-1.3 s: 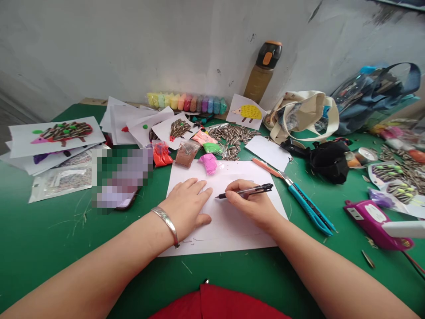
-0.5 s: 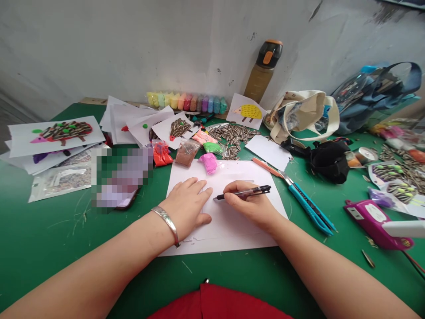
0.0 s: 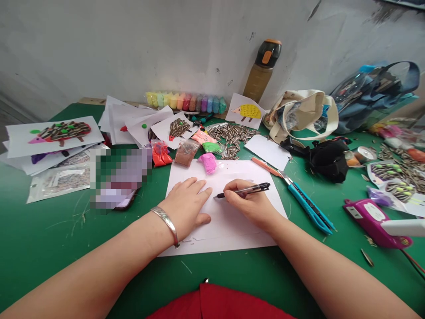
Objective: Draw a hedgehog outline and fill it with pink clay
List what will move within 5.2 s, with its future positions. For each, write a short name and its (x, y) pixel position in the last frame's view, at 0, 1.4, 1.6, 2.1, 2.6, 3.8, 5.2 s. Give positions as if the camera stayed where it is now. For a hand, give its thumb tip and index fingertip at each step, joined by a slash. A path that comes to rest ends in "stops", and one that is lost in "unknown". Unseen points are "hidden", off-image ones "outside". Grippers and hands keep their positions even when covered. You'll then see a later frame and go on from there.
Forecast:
black pen: (243, 191) (264, 175) (268, 173) (275, 172) (276, 173) (247, 194) (262, 185)
right hand: (228, 193)/(224, 197) (249, 178)/(248, 183) (253, 177)/(253, 182) (262, 180)/(263, 184) (264, 183)/(266, 188) (230, 199)/(228, 202) (250, 197)/(250, 200)

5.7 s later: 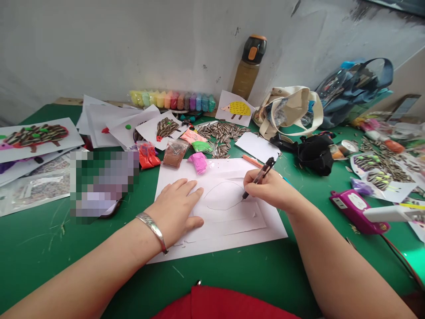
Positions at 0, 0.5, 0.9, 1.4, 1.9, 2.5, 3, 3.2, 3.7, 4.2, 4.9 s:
black pen: (259, 177) (264, 173) (264, 171) (263, 170) (270, 170) (233, 200) (231, 204) (231, 204) (228, 208) (229, 210) (236, 200)
right hand: (250, 188)/(250, 193) (254, 184)/(255, 188) (254, 182)/(254, 185) (254, 181)/(255, 185) (253, 178)/(256, 184) (216, 200)/(213, 201) (215, 202)/(211, 204) (214, 203)/(211, 205) (210, 208)/(207, 209) (211, 211)/(209, 215) (221, 203)/(219, 210)

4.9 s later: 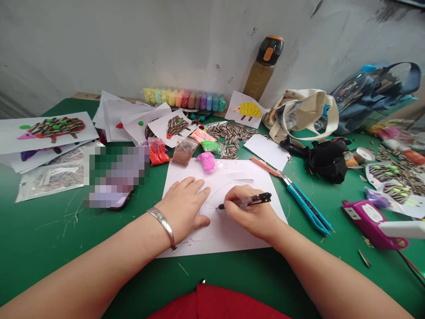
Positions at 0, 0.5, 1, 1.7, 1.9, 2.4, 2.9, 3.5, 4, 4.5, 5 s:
black pen: (245, 201) (279, 177) (295, 195) (269, 212) (269, 208) (265, 210) stops
left hand: (206, 218)/(209, 193) (206, 218)/(209, 193) (200, 207)/(210, 186) (205, 210)/(209, 190) stops
right hand: (229, 203)/(227, 210) (255, 172)/(248, 169) (271, 186)/(267, 183) (245, 209)/(243, 210) (245, 209)/(246, 216) (242, 207)/(240, 213) (242, 211)/(243, 219) (243, 207)/(242, 213) stops

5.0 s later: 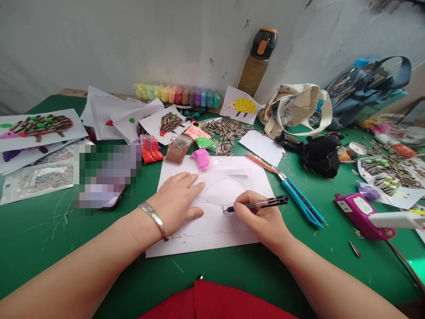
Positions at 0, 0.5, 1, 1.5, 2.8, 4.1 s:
black pen: (257, 205) (258, 203) (257, 205) (276, 191) (266, 195) (267, 194)
right hand: (235, 204)/(236, 212) (236, 204)/(237, 211) (237, 206)/(237, 214) (252, 193)/(253, 200) (249, 200)/(251, 206) (249, 198)/(250, 204)

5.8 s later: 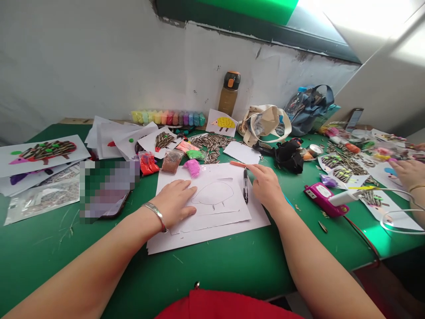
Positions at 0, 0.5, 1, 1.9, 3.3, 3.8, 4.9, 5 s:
bag of peach-pink clay: (185, 146) (185, 146) (185, 146) (185, 146) (185, 146) (185, 146) (179, 164) (185, 172)
bag of red clay: (148, 163) (148, 163) (148, 163) (151, 165) (186, 173) (169, 171) hidden hidden
bag of brown clay: (171, 161) (171, 161) (171, 161) (171, 161) (185, 162) stops
left hand: (193, 206)/(196, 193) (192, 204)/(197, 193) (187, 190)/(190, 186) (155, 167)/(150, 152) (186, 165)/(172, 146) (165, 166)/(165, 154) (173, 157)/(179, 158) (186, 166)/(187, 169)
right hand: (260, 182)/(241, 166) (237, 174)/(231, 180) (232, 168)/(228, 173) (235, 166)/(234, 174) (229, 171)/(228, 180) (225, 168)/(222, 177) (187, 163)/(171, 154) (190, 176)/(175, 161)

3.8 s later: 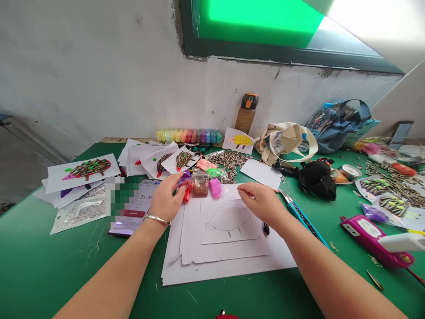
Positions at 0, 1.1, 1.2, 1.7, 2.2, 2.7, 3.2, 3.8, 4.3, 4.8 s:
bag of peach-pink clay: (206, 165) (197, 186) (203, 194) (218, 213) (215, 211) (216, 215) (216, 219) (215, 213) (216, 209) (217, 212)
left hand: (184, 186)/(184, 173) (193, 180)/(198, 179) (205, 190)/(205, 191) (219, 208)/(219, 201) (217, 206)/(213, 211) (220, 211)/(215, 215) (221, 215)/(215, 221) (225, 217)/(219, 195) (223, 216)/(221, 193) (226, 222)/(226, 196)
right hand: (244, 191)/(241, 200) (206, 186)/(191, 177) (208, 200)/(194, 185) (223, 201)/(222, 207) (225, 203)/(228, 212) (226, 205)/(230, 215) (223, 210)/(223, 220) (223, 207)/(230, 215) (228, 199)/(230, 211) (226, 208)/(232, 215)

